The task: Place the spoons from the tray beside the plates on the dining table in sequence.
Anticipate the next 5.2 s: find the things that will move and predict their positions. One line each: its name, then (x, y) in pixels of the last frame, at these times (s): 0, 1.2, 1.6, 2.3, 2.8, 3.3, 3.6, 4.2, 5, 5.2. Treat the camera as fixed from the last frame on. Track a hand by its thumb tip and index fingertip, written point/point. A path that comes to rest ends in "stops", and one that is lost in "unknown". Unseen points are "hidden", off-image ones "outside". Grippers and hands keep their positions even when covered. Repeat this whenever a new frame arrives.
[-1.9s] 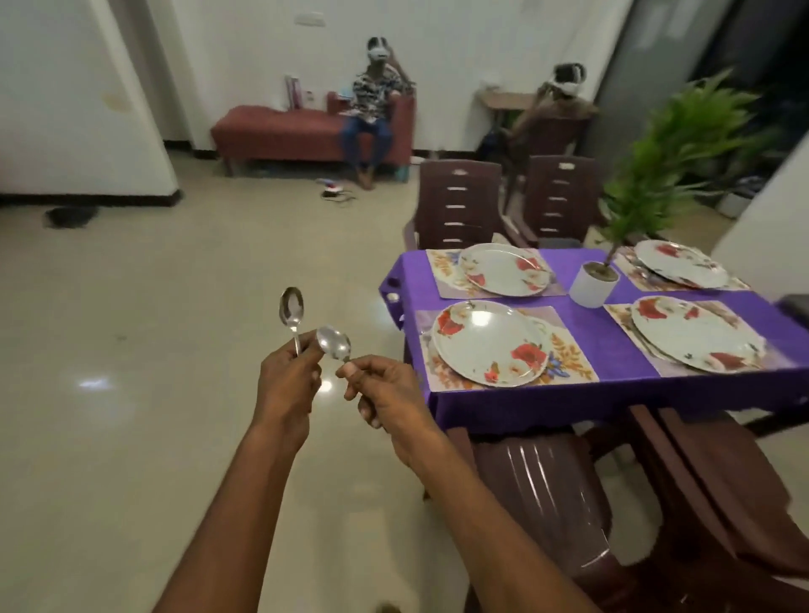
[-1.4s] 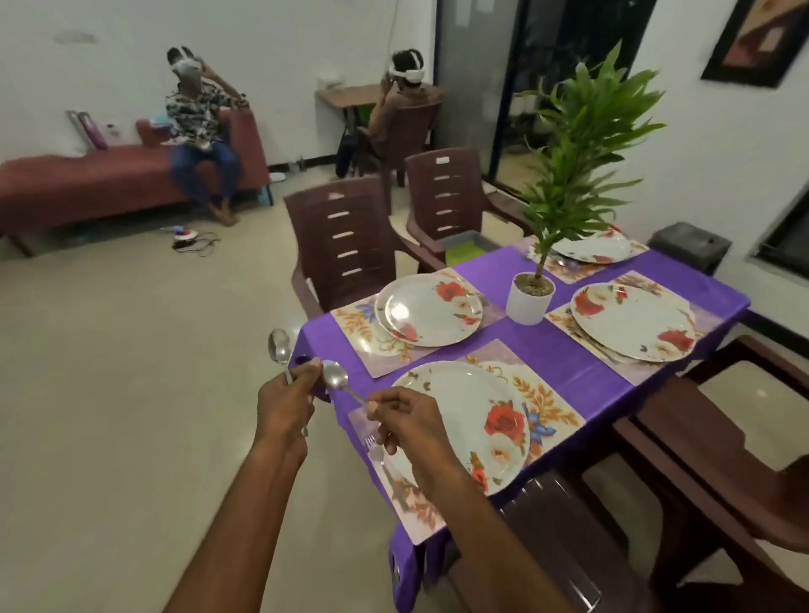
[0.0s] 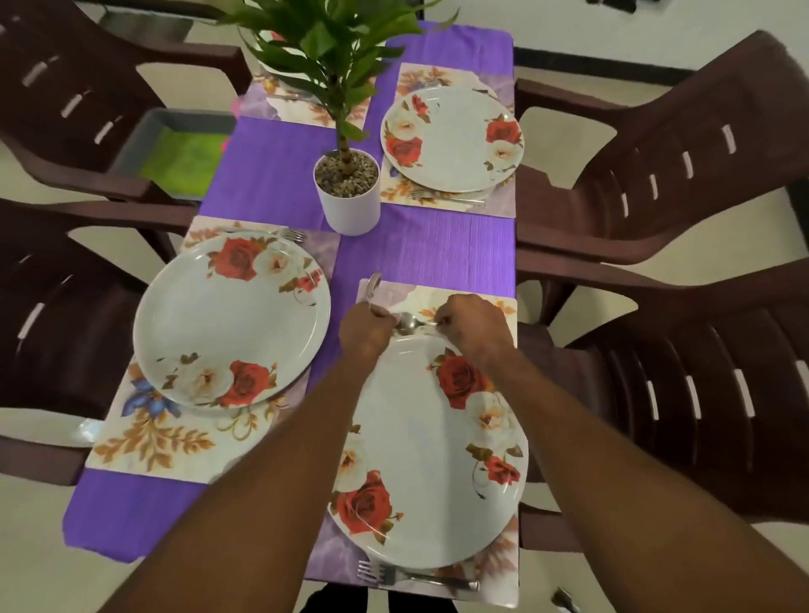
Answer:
metal spoon: (369, 296) (187, 396) (140, 444) (138, 439) (104, 451) (29, 487) hidden hidden hidden hidden
left hand: (397, 316)/(392, 319) (204, 390)/(214, 381) (159, 431)/(140, 424) (173, 422)/(158, 405) (136, 415)/(134, 401) outside outside outside outside outside
right hand: (447, 322)/(437, 323) (261, 373)/(254, 375) (222, 434)/(226, 424) (207, 432)/(231, 413) (191, 420)/(220, 398) outside outside outside outside outside

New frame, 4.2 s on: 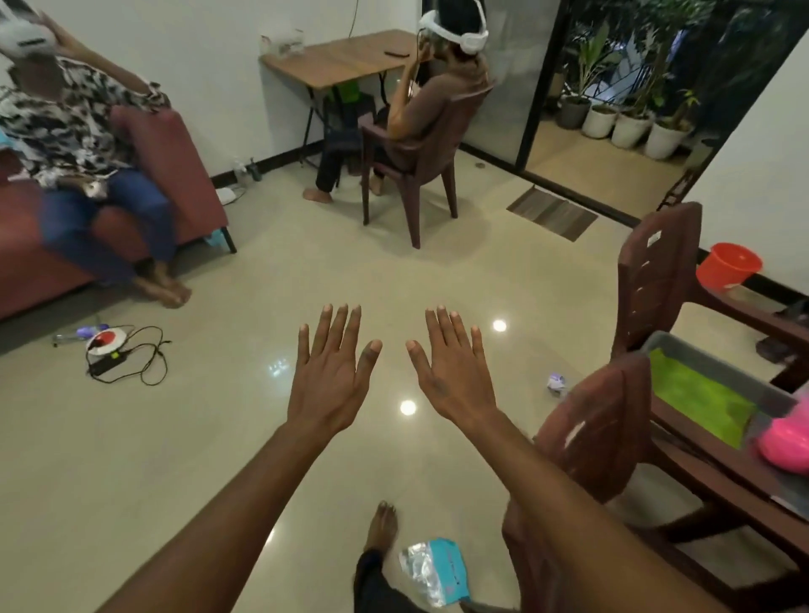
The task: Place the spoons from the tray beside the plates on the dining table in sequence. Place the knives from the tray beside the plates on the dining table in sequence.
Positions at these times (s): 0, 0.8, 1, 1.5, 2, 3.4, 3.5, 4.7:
metal table knife: hidden (742, 470) (742, 470) (742, 470) (742, 470) (745, 473) (742, 478) (728, 482)
left hand: (374, 343)/(354, 306) (537, 147)/(534, 138) (595, 126)/(598, 120) (735, 127)/(749, 121) outside (766, 413)/(798, 452) (771, 418)/(798, 451) (774, 418)/(806, 470)
right hand: (415, 342)/(435, 309) (557, 159)/(579, 156) (611, 139)/(638, 139) (750, 137)/(780, 145) outside (758, 457)/(739, 447) (764, 465)/(740, 457) (746, 467)/(735, 466)

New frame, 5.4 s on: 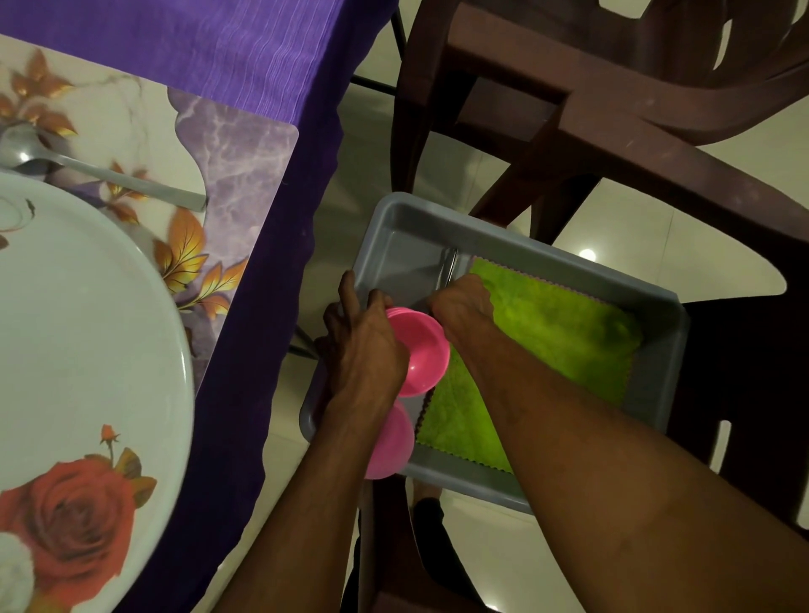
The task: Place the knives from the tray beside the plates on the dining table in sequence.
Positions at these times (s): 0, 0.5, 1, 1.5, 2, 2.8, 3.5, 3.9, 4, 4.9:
metal table knife: (449, 274) (446, 273) (443, 281) (458, 306) (504, 305) outside hidden hidden outside (41, 67)
metal table knife: hidden hidden hidden hidden (505, 306) hidden hidden hidden hidden outside
metal table knife: hidden hidden hidden hidden (505, 306) hidden hidden hidden hidden outside
metal table knife: hidden hidden hidden hidden (505, 306) hidden hidden hidden hidden outside
bright pink plastic bowl: (408, 351) (405, 349) (396, 348) (403, 339) (380, 352) stops
left hand: (375, 344)/(387, 305) (372, 342)/(383, 303) (355, 336)/(368, 302) (366, 327)/(368, 305) (456, 287)/(484, 284) unknown
right hand: (434, 304)/(443, 299) (447, 299)/(452, 292) (432, 306)/(448, 297) (455, 324)/(453, 323) (486, 321)/(481, 307) unknown

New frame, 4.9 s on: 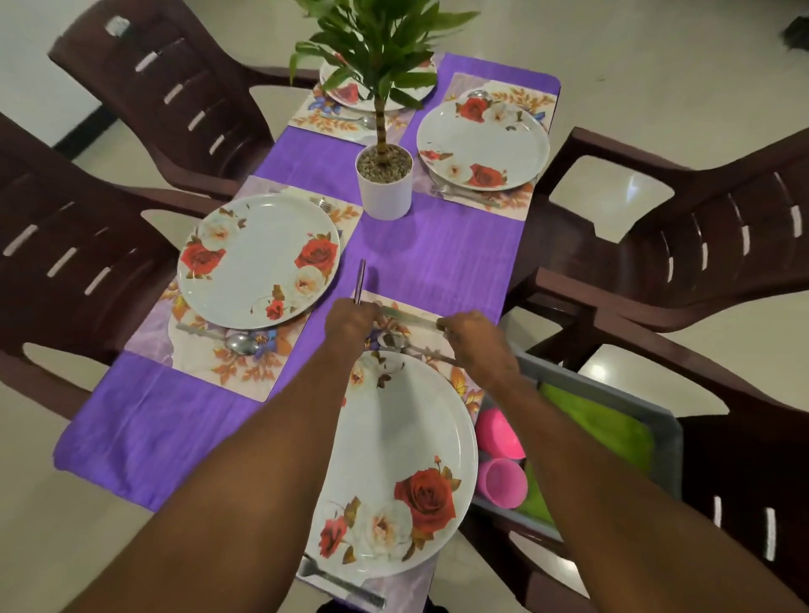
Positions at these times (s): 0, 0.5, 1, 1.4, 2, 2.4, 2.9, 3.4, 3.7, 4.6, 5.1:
metal table knife: (359, 288) (355, 299) (355, 312) (310, 357) (122, 387) (161, 346) (214, 363) (219, 363) (215, 366) (228, 371) (228, 371)
metal table knife: (359, 288) (355, 298) (353, 313) (294, 350) (23, 393) (47, 320) (135, 309) (160, 305) (168, 306) outside outside
metal table knife: (359, 288) (355, 298) (353, 313) (294, 350) (23, 393) (47, 320) (135, 309) (160, 305) (168, 306) outside outside
left hand: (379, 314)/(380, 317) (363, 312)/(372, 321) (346, 344)/(364, 342) (285, 374)/(299, 386) (50, 391)/(45, 404) (86, 350)/(64, 350) (151, 356)/(140, 342) (160, 342)/(151, 334) (157, 341)/(154, 333) outside outside
right hand: (451, 334)/(443, 329) (449, 350)/(447, 332) (440, 331)/(440, 313) (309, 342)/(299, 336) (139, 377)/(149, 363) (176, 358)/(185, 344) (230, 377)/(235, 364) (245, 379)/(245, 373) (239, 380)/(243, 372) outside outside

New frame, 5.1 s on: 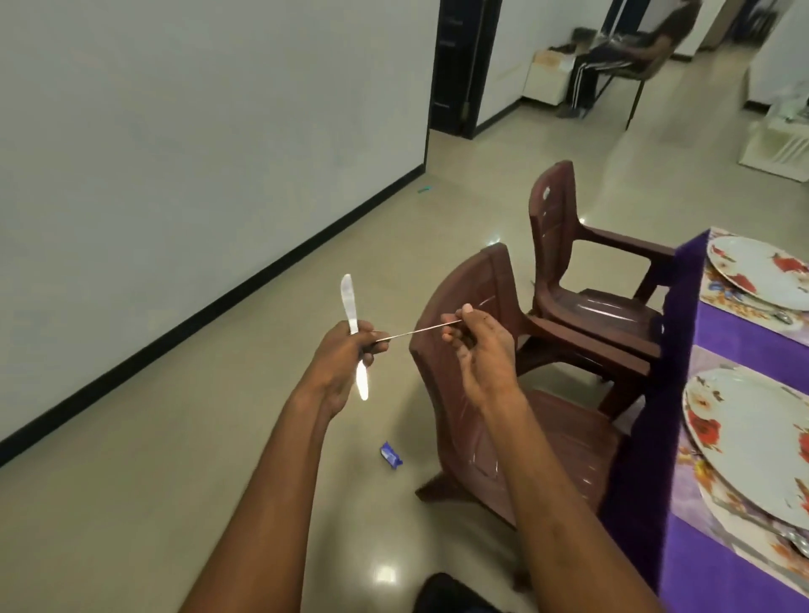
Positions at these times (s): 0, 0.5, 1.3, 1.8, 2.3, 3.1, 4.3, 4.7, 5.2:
metal table knife: (415, 331) (378, 206) (451, 119) (505, 90) (592, 67) (713, 96) outside (791, 281) (777, 300)
metal table knife: (354, 334) (321, 203) (419, 103) (475, 79) (561, 66) (736, 68) outside outside outside
left hand: (373, 337)/(375, 332) (339, 197)/(333, 198) (432, 105)/(424, 97) (484, 90)/(478, 82) (572, 77)/(567, 74) (732, 97)/(730, 91) outside outside outside
right hand: (465, 308)/(459, 311) (420, 192)/(421, 193) (482, 115)/(482, 116) (510, 93)/(513, 93) (587, 68)/(588, 72) (702, 109)/(706, 111) (799, 215)/outside (757, 281)/(771, 289) (751, 299)/(759, 308)

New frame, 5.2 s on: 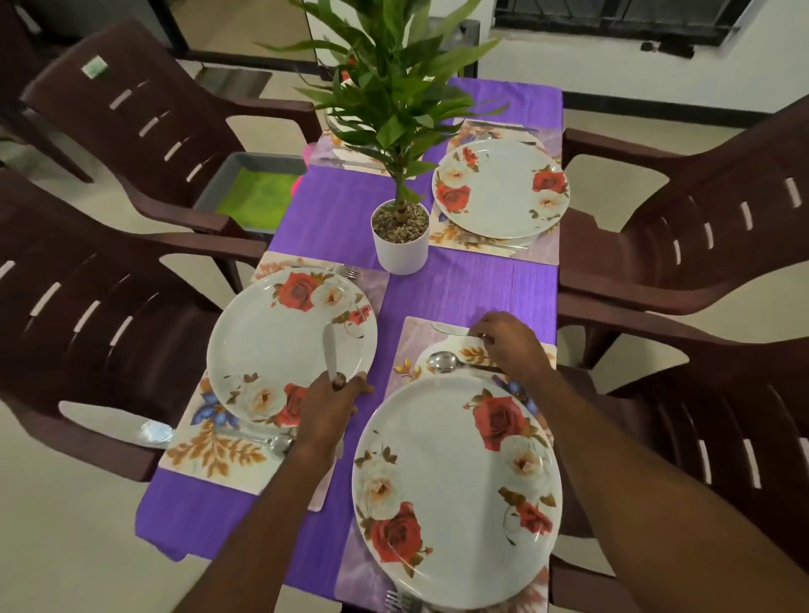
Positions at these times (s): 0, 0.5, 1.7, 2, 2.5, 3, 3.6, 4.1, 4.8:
metal table knife: (465, 334) (463, 336) (422, 358) (422, 358) (422, 358) (422, 358) (422, 358) hidden hidden
metal table knife: (332, 367) (332, 374) (183, 475) (203, 477) (214, 480) (218, 492) (173, 507) hidden hidden
left hand: (359, 374)/(362, 382) (347, 374)/(355, 382) (188, 464)/(201, 454) (204, 470)/(217, 459) (217, 469)/(231, 460) (212, 469)/(230, 463) outside outside outside
right hand: (489, 339)/(474, 334) (487, 343)/(472, 333) (256, 475)/(259, 465) (272, 479)/(264, 472) (277, 482)/(281, 473) (280, 490)/(287, 481) (25, 413)/(69, 364) outside outside

